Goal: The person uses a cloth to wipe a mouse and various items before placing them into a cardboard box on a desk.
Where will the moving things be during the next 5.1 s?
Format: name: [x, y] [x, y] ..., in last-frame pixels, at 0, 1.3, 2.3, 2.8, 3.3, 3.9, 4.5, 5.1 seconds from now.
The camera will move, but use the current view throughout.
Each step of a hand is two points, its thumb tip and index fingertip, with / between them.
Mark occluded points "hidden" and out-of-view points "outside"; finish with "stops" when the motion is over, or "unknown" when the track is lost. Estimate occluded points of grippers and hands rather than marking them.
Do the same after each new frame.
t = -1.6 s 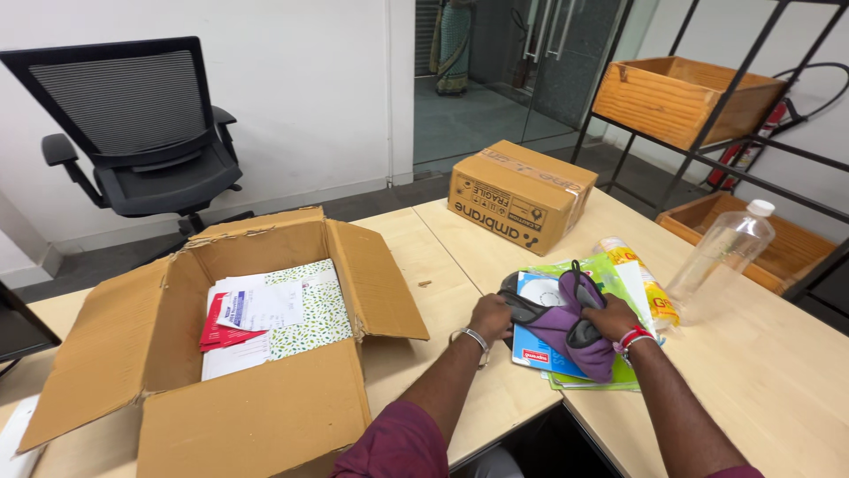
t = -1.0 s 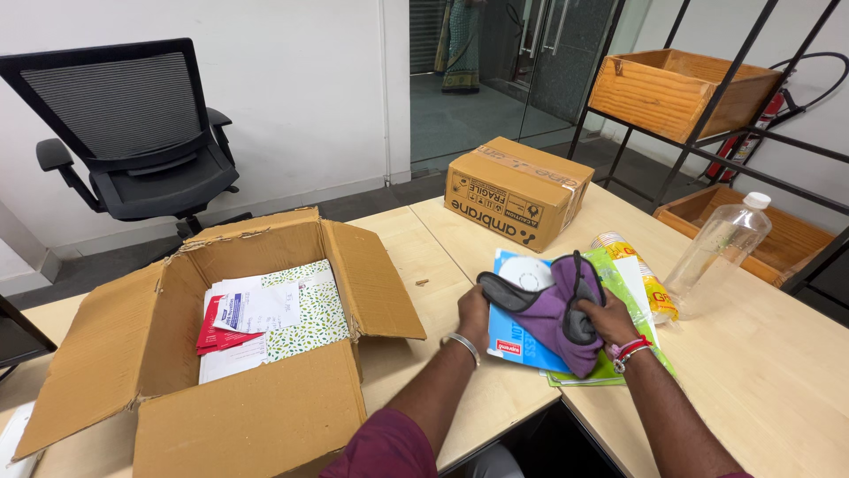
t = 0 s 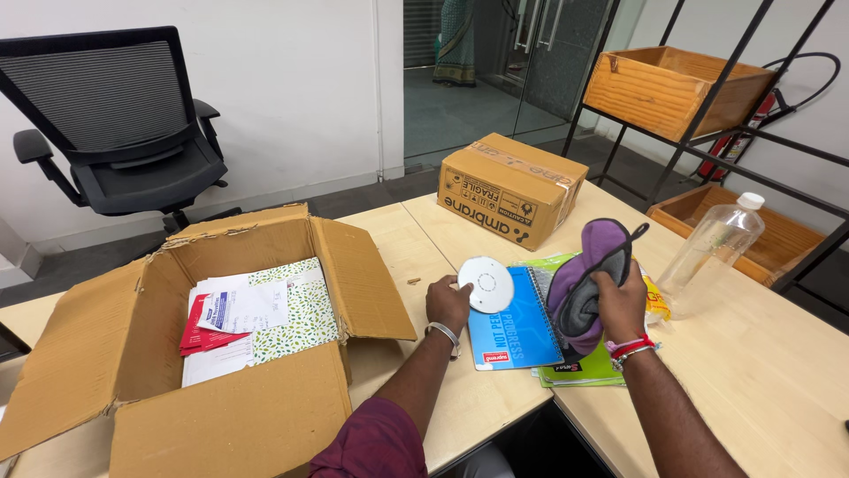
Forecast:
purple and grey cloth: [586, 285] [466, 250] [450, 303] [498, 300] [540, 305] [537, 324] [476, 297] [492, 287]
white CD: [486, 284] [432, 236] [389, 237] [313, 277] [248, 311] stops
blue spiral notebook: [512, 325] [512, 325] [512, 325] [512, 325] [512, 325] [489, 313] [484, 335] [477, 329]
left hand: [471, 289]/[462, 285] [439, 241]/[426, 225] [394, 194]/[402, 203] [299, 280]/[261, 264] [443, 226]/[438, 242] [483, 289]/[484, 300] [462, 294]/[469, 283] [457, 287]/[464, 279]
right hand: [597, 273]/[606, 263] [469, 226]/[474, 206] [453, 279]/[445, 256] [499, 276]/[497, 255] [536, 265]/[538, 262] [533, 297]/[551, 279] [479, 294]/[482, 268] [504, 298]/[501, 273]

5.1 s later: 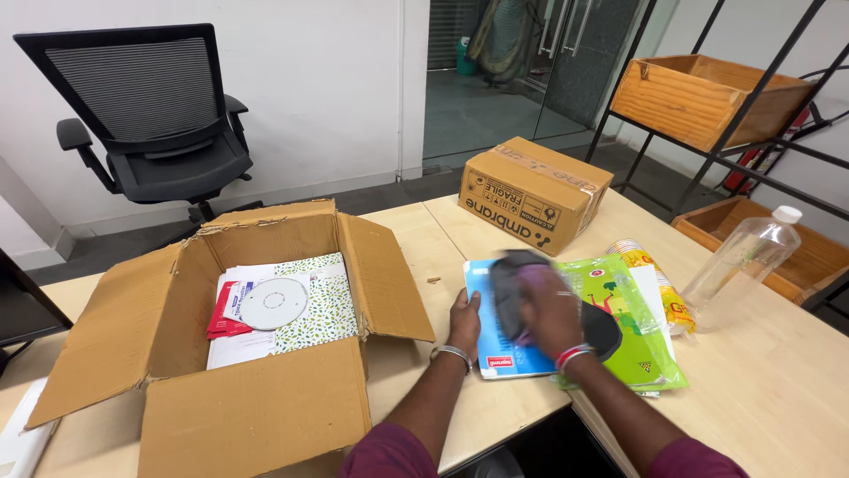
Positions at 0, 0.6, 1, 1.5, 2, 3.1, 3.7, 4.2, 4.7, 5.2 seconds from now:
purple and grey cloth: [515, 292] [524, 276] [525, 308] [554, 311] [584, 307] [544, 317] [521, 332] [518, 315] [551, 317] [576, 313]
blue spiral notebook: [501, 332] [539, 355] [495, 278] [308, 231] [310, 314] stops
clear bubble wrap sheet: hidden [466, 333] [466, 333] [466, 333] [466, 333] [479, 323] [493, 329] [507, 330] [513, 307] [483, 202]
left hand: [478, 290]/[486, 283] [505, 265]/[524, 260] [476, 243]/[494, 239] [261, 216]/[261, 221] [413, 203]/[407, 190] [450, 291]/[461, 291] [472, 276]/[490, 298] [491, 298]/[489, 296] [485, 287]/[476, 276] [461, 180]/[435, 143]
right hand: [527, 303]/[524, 279] [531, 271]/[537, 246] [528, 316]/[521, 284] [566, 295]/[570, 270] [599, 278]/[611, 265] [547, 302]/[554, 280] [527, 321]/[523, 299] [518, 308]/[520, 280] [559, 300]/[562, 280] [593, 284]/[601, 270]

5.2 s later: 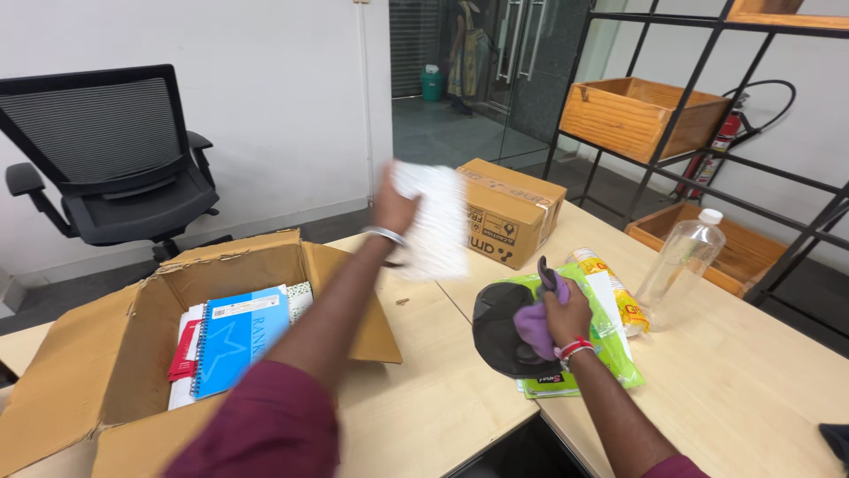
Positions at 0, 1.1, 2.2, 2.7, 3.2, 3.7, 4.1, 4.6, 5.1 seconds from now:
purple and grey cloth: [537, 319] [527, 344] [524, 314] [526, 317] [557, 340] [557, 348] [541, 343] [498, 280] [593, 308]
clear bubble wrap sheet: [430, 219] [267, 343] [267, 343] hidden hidden hidden hidden hidden hidden
black mouse pad: [505, 328] [501, 313] [367, 240] [255, 339] [247, 340] stops
green illustrated folder: [586, 332] [586, 332] [586, 332] [586, 332] [531, 337] [523, 338] [502, 324] [502, 340] [498, 292]
left hand: [419, 199]/[391, 165] [489, 322]/[468, 318] [325, 231]/[336, 216] [231, 283]/[220, 280] [491, 323]/[491, 330] [483, 321]/[477, 325] [482, 309]/[476, 299] [479, 314]/[481, 306] [461, 293]/[466, 286]
right hand: [550, 289]/[557, 276] [525, 348]/[540, 317] [538, 318]/[538, 295] [539, 312]/[546, 285] [566, 333]/[584, 319] [565, 343]/[566, 317] [552, 333]/[552, 313] [496, 292]/[488, 270] [547, 293]/[533, 284]

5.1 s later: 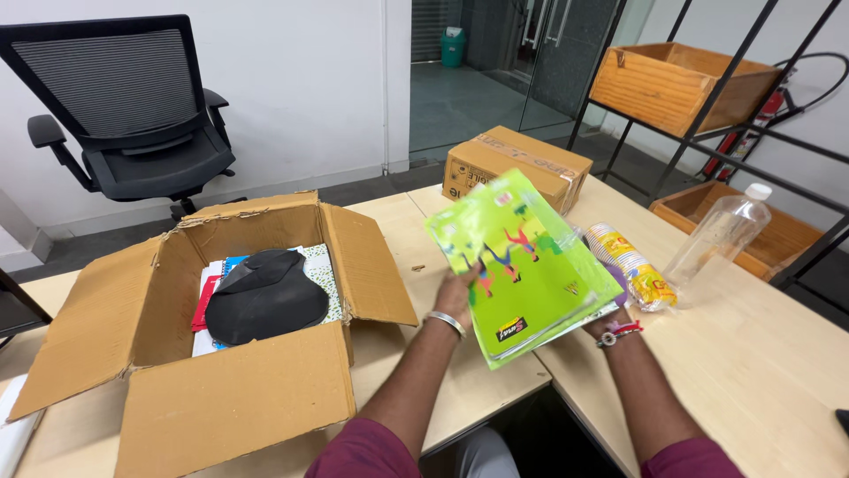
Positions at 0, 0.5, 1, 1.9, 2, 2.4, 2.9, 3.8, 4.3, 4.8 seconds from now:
purple and grey cloth: [614, 285] [538, 311] [545, 313] [587, 300] [573, 298] [546, 337] [546, 244] [499, 290] [461, 265] [551, 253]
green illustrated folder: [520, 263] [439, 183] [265, 291] [282, 292] stops
yellow pack of paper cups: [634, 266] [634, 266] [634, 266] [576, 250] [561, 247] [519, 272] [490, 288] [463, 262] [488, 308] [503, 282]
left hand: [478, 264]/[483, 257] [398, 174]/[393, 165] [230, 301]/[222, 296] [487, 249]/[475, 250] [489, 261]/[476, 265] [497, 273]/[496, 282] [481, 261]/[485, 261] [447, 234]/[461, 232] [514, 276]/[484, 248] [515, 298]/[491, 248]
right hand: [568, 268]/[553, 258] [517, 307]/[506, 293] [544, 303]/[534, 295] [575, 290]/[585, 267] [577, 281]/[585, 261] [535, 326]/[541, 288] [552, 234]/[569, 219] [503, 281]/[504, 259] [479, 298]/[467, 282] [545, 254]/[538, 240]

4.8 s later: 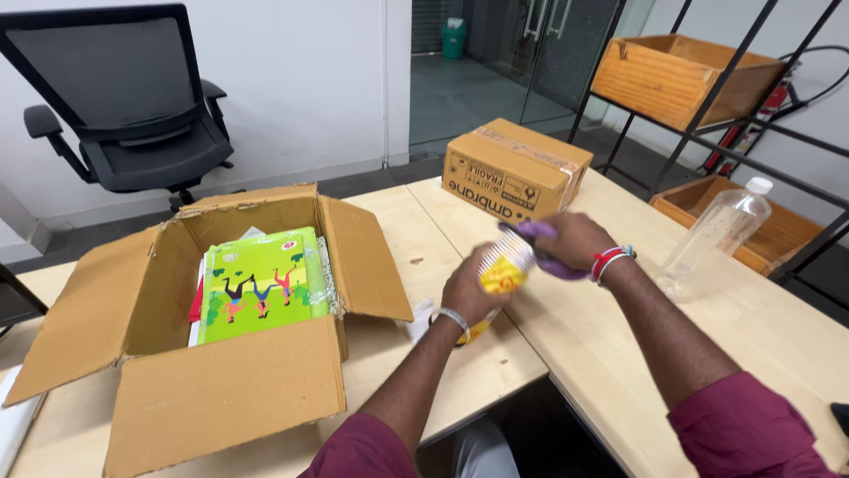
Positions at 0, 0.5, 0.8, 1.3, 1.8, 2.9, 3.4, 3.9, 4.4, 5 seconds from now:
purple and grey cloth: [547, 250] [508, 312] [507, 276] [510, 333] [529, 232] [450, 323] [492, 293] [467, 303] [460, 265] [448, 375]
yellow pack of paper cups: [496, 279] [456, 256] [453, 247] [486, 253] [501, 282] [264, 276] [277, 277] stops
white paper sheet: [422, 320] [422, 320] [422, 320] [422, 320] [422, 320] [422, 320] [373, 369] [285, 332] [188, 292] [209, 307]
left hand: [509, 294]/[485, 244] [439, 231]/[437, 237] [447, 230]/[459, 231] [476, 225]/[495, 232] [513, 263]/[498, 244] [290, 257]/[235, 230] [427, 470]/[422, 390] [428, 387]/[428, 386] [278, 284]/[264, 267] [463, 295]/[455, 272]
right hand: [540, 251]/[533, 237] [514, 311]/[523, 293] [505, 314]/[504, 282] [524, 276]/[494, 283] [520, 237]/[527, 215] [439, 337]/[428, 315] [466, 309]/[471, 283] [460, 331]/[448, 310] [445, 281]/[443, 258] [455, 402]/[431, 391]

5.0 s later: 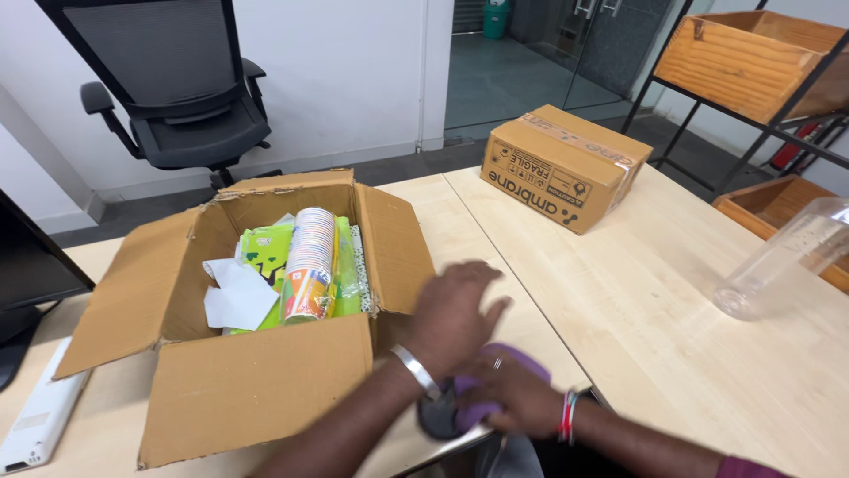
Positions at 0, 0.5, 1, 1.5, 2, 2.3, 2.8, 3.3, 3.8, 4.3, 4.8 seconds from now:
purple and grey cloth: [480, 389] [463, 230] [627, 272] [631, 268] [643, 305] [651, 317] [664, 346] [691, 386] [702, 368] [700, 373] [704, 383]
left hand: [504, 307]/[497, 280] [491, 302]/[474, 278] [499, 262]/[486, 244] [508, 269]/[495, 247] [517, 278]/[498, 254] [518, 290]/[498, 259] [517, 296]/[499, 263] [508, 293]/[491, 261] [506, 293]/[491, 259] [511, 298]/[492, 263] [505, 309]/[489, 272]
right hand: [487, 419]/[461, 405] [458, 246]/[445, 230] [601, 283]/[608, 262] [602, 276]/[609, 259] [623, 322]/[619, 296] [630, 339]/[625, 311] [643, 369]/[636, 337] [665, 406]/[658, 371] [670, 379]/[674, 348] [668, 389]/[671, 357] [672, 407]/[672, 370]

